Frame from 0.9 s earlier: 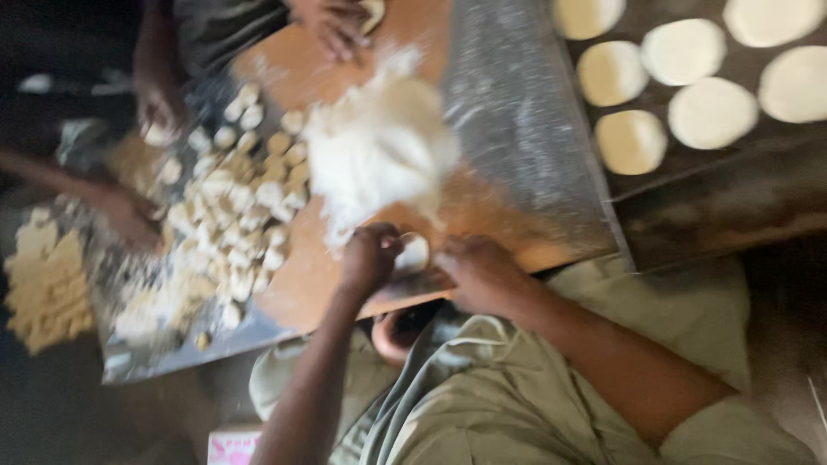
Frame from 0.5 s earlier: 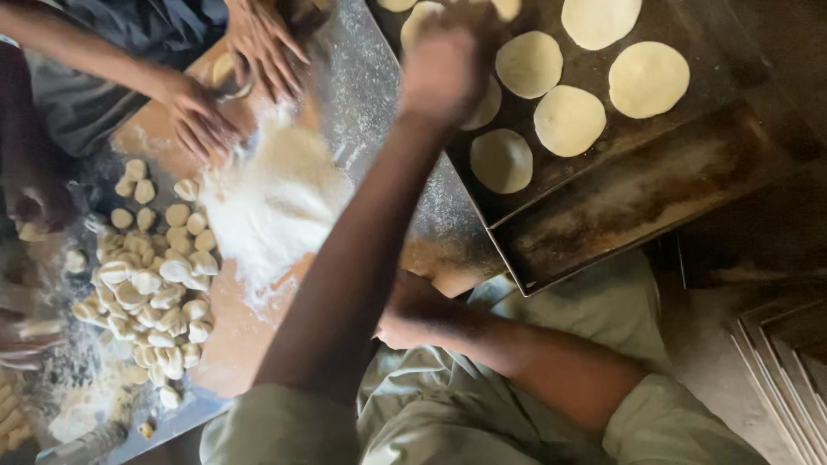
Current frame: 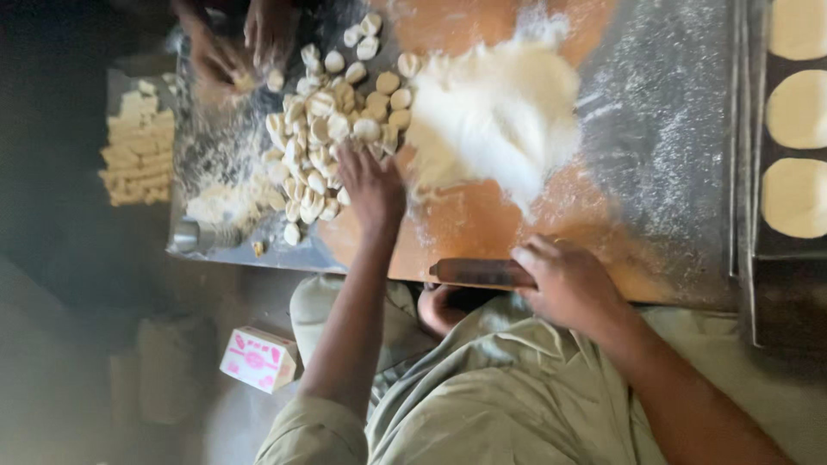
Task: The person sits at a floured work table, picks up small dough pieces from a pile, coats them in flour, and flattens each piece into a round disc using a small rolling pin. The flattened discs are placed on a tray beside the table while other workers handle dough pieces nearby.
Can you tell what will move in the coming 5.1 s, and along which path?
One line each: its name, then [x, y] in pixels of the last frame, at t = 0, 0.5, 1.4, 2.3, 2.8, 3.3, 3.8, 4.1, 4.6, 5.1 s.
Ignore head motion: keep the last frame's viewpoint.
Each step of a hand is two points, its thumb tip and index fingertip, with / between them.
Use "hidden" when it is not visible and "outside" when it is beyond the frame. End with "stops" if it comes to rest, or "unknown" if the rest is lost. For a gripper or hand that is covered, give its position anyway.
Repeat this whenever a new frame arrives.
small dark wooden rolling pin: [486, 273] [513, 214] [515, 291] [503, 278] [507, 232] [489, 257] [468, 279] [496, 251] [489, 261] [486, 293]
pale round dough piece: hidden hidden [493, 218] [492, 237] [492, 237] [514, 222] [806, 233] stops
left hand: [401, 159]/[370, 135] [367, 180]/[367, 166] [508, 261]/[499, 212] [480, 219]/[475, 209] [485, 162]/[480, 160] [506, 207]/[506, 199] [652, 272]/[664, 222] [384, 213]/[346, 194] [390, 207]/[394, 194] [480, 235]/[481, 197]
right hand: [521, 288]/[519, 259] [538, 249]/[549, 214] [528, 306]/[527, 275] [532, 296]/[534, 268] [512, 251]/[537, 231] [519, 282]/[515, 256] [510, 288]/[510, 262] [527, 268]/[533, 241] [515, 274]/[521, 240] [529, 299]/[516, 271]

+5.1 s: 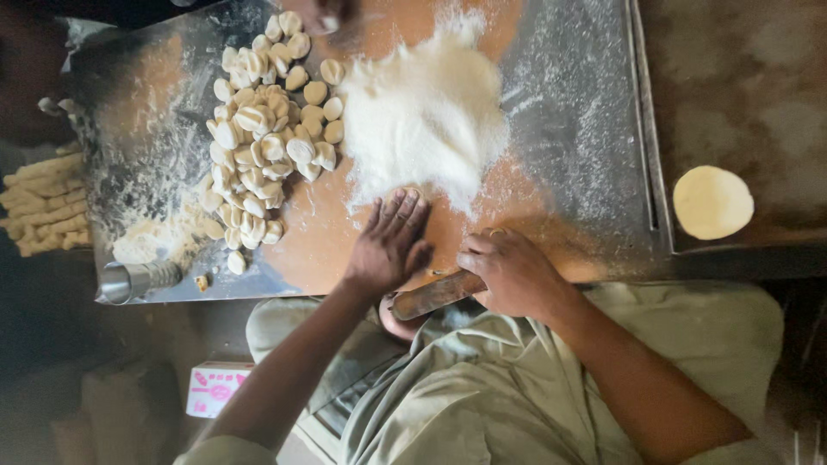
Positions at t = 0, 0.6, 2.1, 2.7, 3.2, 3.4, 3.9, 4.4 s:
small dark wooden rolling pin: [439, 293] [441, 215] [439, 268] [440, 265] [441, 263] [463, 223] [480, 196] [475, 201]
pale round dough piece: [412, 196] [435, 231] [430, 243] hidden hidden hidden hidden hidden
left hand: [426, 236]/[422, 197] [415, 154]/[384, 123] [418, 222]/[416, 214] [742, 175]/outside [343, 205]/[308, 182] [314, 239]/[269, 229] [250, 221]/[242, 218] [242, 225]/[236, 218]
right hand: [481, 293]/[466, 267] [458, 230]/[478, 196] [476, 277]/[467, 255] [473, 271]/[462, 251] [483, 272]/[472, 243] [494, 242]/[494, 217] [501, 228]/[511, 195] [498, 232]/[511, 196]

